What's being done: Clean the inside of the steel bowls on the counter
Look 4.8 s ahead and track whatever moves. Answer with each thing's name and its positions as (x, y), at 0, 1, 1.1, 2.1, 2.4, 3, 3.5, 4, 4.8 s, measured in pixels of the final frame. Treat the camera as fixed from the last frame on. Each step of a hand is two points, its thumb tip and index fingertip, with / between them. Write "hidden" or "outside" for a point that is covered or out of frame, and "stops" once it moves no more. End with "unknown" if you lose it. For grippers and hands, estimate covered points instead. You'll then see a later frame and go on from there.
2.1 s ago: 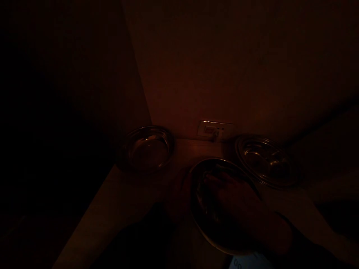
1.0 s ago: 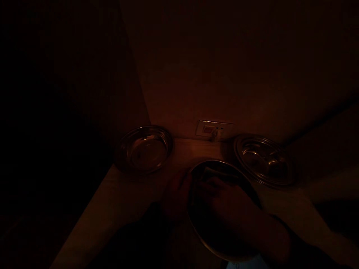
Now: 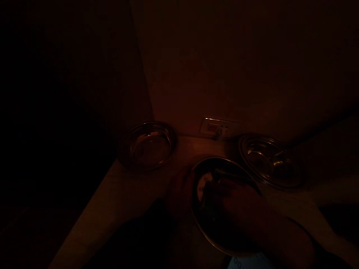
right hand: (217, 204)/(206, 198) (214, 204)/(204, 201) (214, 205)/(204, 203) (215, 196)/(202, 193) (213, 201)/(199, 197) (217, 196)/(204, 192) (222, 193)/(209, 189) (220, 190)/(208, 185) unknown

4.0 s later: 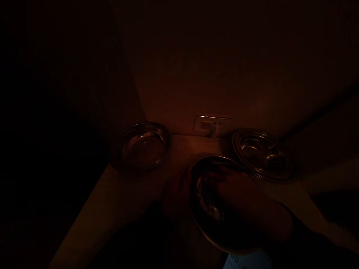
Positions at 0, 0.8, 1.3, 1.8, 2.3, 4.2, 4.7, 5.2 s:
dark green scrub pad: (211, 185) (208, 186) (206, 187) (207, 187) (203, 191) (208, 187) (211, 188) (209, 186)

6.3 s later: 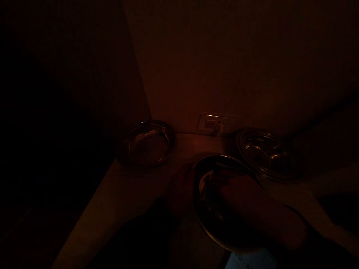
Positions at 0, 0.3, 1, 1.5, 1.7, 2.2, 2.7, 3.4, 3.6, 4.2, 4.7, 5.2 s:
dark green scrub pad: (213, 187) (217, 187) (215, 187) (214, 187) (216, 187) (214, 186) (210, 187) (211, 184) (212, 187) (219, 188) (221, 192) (220, 194)
right hand: (219, 193)/(209, 189) (225, 187)/(211, 183) (222, 189)/(206, 185) (220, 187)/(208, 183) (222, 186)/(208, 183) (218, 187)/(209, 184) (216, 190)/(206, 187) (217, 186)/(206, 184) (218, 187)/(209, 184) (222, 179)/(211, 178) (227, 190)/(214, 184) (226, 188)/(214, 180)

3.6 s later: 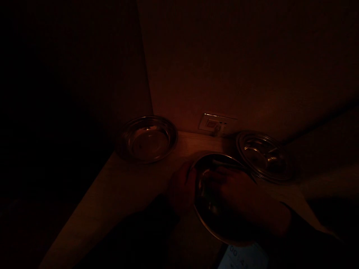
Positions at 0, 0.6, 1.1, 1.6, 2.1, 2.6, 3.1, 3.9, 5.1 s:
dark green scrub pad: (210, 185) (216, 186) (218, 190) (217, 191) (215, 191) (217, 193) (215, 191) (214, 191) (210, 186)
right hand: (216, 185)/(206, 182) (220, 178)/(209, 176) (224, 188)/(211, 182) (223, 186)/(212, 178) (217, 197)/(208, 188) (222, 198)/(209, 192) (223, 192)/(210, 183) (220, 189)/(208, 181) (213, 187)/(204, 180)

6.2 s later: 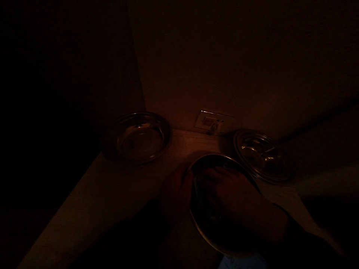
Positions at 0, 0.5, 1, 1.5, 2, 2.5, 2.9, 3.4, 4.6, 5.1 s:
dark green scrub pad: (204, 187) (206, 188) (210, 191) (205, 190) (204, 196) (203, 187) (200, 198) (205, 183) (205, 193) (207, 196)
left hand: (191, 169)/(196, 165) (192, 170)/(196, 166) (192, 170)/(198, 166) (188, 170)/(192, 165) (189, 162)/(191, 161) (189, 166)/(196, 163) stops
right hand: (211, 192)/(201, 184) (211, 191)/(203, 183) (212, 192)/(203, 184) (208, 198)/(199, 188) (208, 217)/(192, 206) (205, 193)/(197, 183) (199, 213)/(191, 206) (208, 182)/(202, 175) (205, 213)/(196, 208) (207, 209)/(198, 205)

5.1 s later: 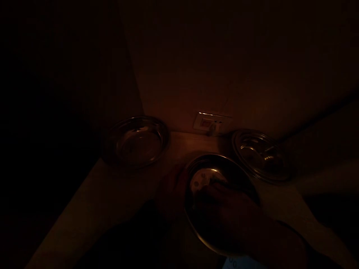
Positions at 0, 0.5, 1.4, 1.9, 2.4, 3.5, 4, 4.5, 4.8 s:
large steel bowl: (223, 205) (223, 204) (223, 206) (222, 213) (223, 213) (222, 213) (222, 210) stops
right hand: (207, 210)/(198, 206) (212, 204)/(199, 199) (216, 195)/(203, 186) (211, 205)/(199, 198) (215, 200)/(200, 191) (209, 221)/(198, 211) (213, 215)/(199, 206) (214, 206)/(201, 194) (213, 205)/(201, 195)

